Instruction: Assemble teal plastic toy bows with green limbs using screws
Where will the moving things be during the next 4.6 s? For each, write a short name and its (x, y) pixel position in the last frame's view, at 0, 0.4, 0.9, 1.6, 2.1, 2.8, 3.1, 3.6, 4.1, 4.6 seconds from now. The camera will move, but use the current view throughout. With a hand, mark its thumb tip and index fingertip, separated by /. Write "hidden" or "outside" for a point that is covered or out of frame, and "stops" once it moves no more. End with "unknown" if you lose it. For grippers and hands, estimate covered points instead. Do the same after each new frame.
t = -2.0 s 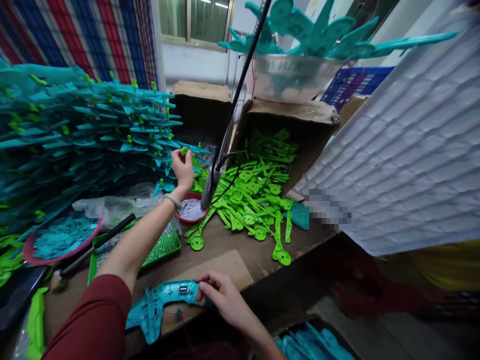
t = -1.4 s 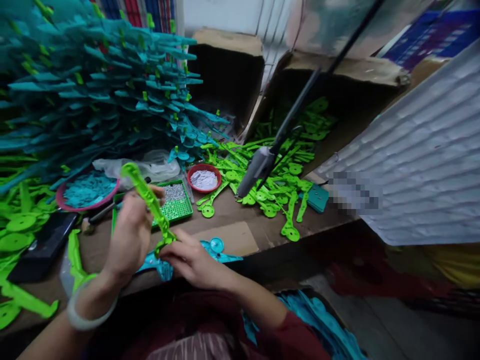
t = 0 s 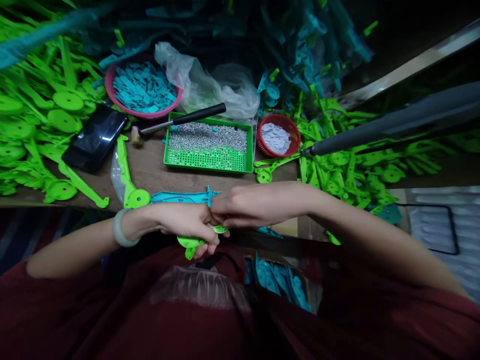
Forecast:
teal toy bow body: (207, 197) (207, 197) (207, 197) (207, 197) (176, 202) (195, 203) stops
green limb inner half: (204, 236) (206, 244) (205, 251) (241, 207) (229, 181) (248, 188) (246, 186) (241, 190) (249, 199) (241, 192)
left hand: (216, 245)/(212, 254) (227, 255)/(221, 258) (240, 246)/(220, 264) (240, 216)/(234, 240) (237, 189)/(242, 200) (243, 209)/(237, 223) (243, 202)/(238, 221) (242, 198)/(239, 219) (250, 209)/(243, 228) (238, 208)/(241, 219)
right hand: (221, 225)/(224, 230) (223, 235)/(219, 239) (226, 237)/(229, 242) (246, 214)/(241, 213) (259, 213)/(246, 210) (266, 197)/(259, 202) (277, 194)/(273, 207) (273, 187)/(268, 189) (266, 186)/(261, 184) (264, 182)/(259, 188)

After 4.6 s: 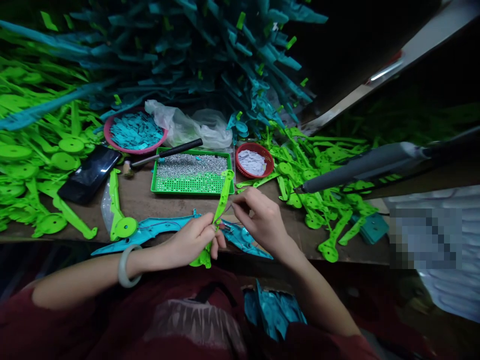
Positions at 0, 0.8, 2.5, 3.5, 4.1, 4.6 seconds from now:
green limb inner half: (218, 213) (223, 213) (229, 226) (232, 225) (249, 224) (397, 222)
left hand: (217, 229)/(221, 239) (226, 217)/(217, 234) unknown
right hand: (236, 202)/(233, 208) (231, 210)/(229, 210) (237, 229)/(226, 223) (239, 221)/(236, 221) (258, 222)/(265, 210) outside/(462, 227)

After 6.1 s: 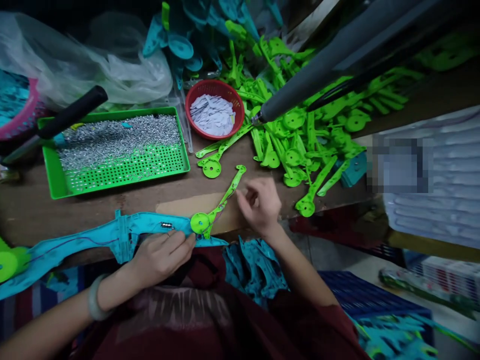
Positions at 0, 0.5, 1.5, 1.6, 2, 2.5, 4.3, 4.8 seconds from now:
green limb inner half: (222, 203) (220, 206) (220, 200) (220, 201) (218, 206) (217, 208) (215, 192) (215, 192)
left hand: (191, 243)/(196, 239) (187, 237)/(183, 245) (182, 227)/(180, 236) (181, 225)/(179, 233) (179, 222)/(179, 225) (174, 227)/(169, 234) unknown
right hand: (236, 191)/(241, 180) (221, 216)/(216, 216) (208, 222)/(207, 228) (206, 225)/(206, 229) (190, 233)/(188, 232) (186, 234)/(183, 230) unknown

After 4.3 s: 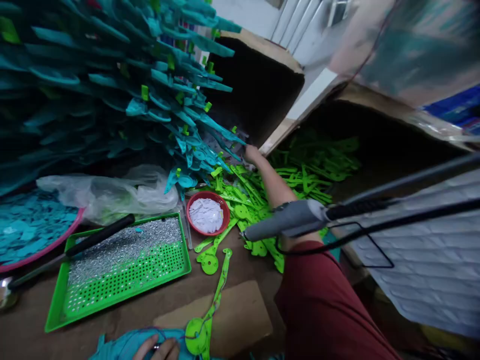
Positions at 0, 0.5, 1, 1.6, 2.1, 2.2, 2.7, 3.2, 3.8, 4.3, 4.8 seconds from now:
clear plastic blade insert: hidden hidden (306, 330) (289, 308) (236, 303) (236, 301) (279, 301) (254, 313) (221, 305) (226, 300) (226, 300)

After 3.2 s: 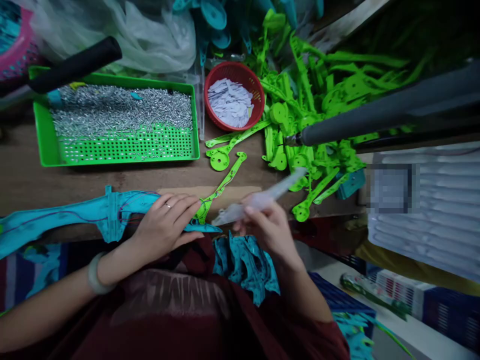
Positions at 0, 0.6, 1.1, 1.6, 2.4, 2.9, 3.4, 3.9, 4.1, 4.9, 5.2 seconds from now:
green limb inner half: (217, 191) (217, 191) (217, 191) (217, 191) (217, 191) (217, 191) (217, 191) (217, 191) (217, 191) (217, 191) (227, 195)
clear plastic blade insert: (259, 200) (223, 191) (230, 187) (230, 187) (230, 187) (230, 187) (230, 187) (230, 187) (230, 187) (230, 187) (233, 204)
green limb cover half: (317, 189) (317, 189) (317, 189) (317, 189) (304, 187) (476, 113) (245, 219) (244, 195) (224, 181) (223, 190) (227, 199)
left hand: (203, 234)/(201, 206) (197, 228)/(209, 212) (200, 224)/(211, 208) unknown
right hand: (244, 203)/(243, 201) (224, 188)/(233, 170) (309, 182)/(299, 175) (453, 110)/(425, 121) (305, 210)/(310, 213) outside (283, 210)/(273, 192) (212, 232)/(216, 209) (202, 219)/(204, 198) (240, 180)/(243, 169) (241, 173)/(236, 173)

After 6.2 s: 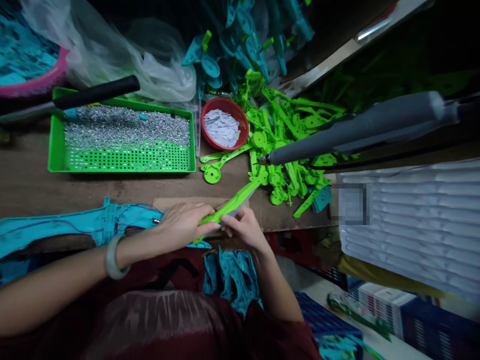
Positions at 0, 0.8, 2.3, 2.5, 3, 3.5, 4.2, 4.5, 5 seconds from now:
clear plastic blade insert: (238, 208) (223, 215) (215, 213) stops
green limb cover half: (230, 207) (224, 205) (210, 207) stops
gray electric screwdriver: (360, 128) (360, 128) (200, 107) (195, 108) (245, 95) (300, 160) (212, 106) (205, 108) (295, 198)
left hand: (215, 224)/(211, 219) (208, 226)/(198, 225) (102, 274)/(133, 259) (163, 267)/(174, 259) (190, 244)/(205, 225) (186, 247)/(203, 229) (193, 242)/(205, 223) (192, 240)/(204, 222) (189, 239)/(203, 223)
right hand: (220, 215)/(217, 210) (215, 214)/(215, 210) (167, 129)/(172, 116) (157, 129)/(168, 116) (192, 117)/(203, 97) (258, 157)/(267, 149) (168, 126)/(177, 111) (165, 131)/(174, 119) (249, 183)/(258, 162)

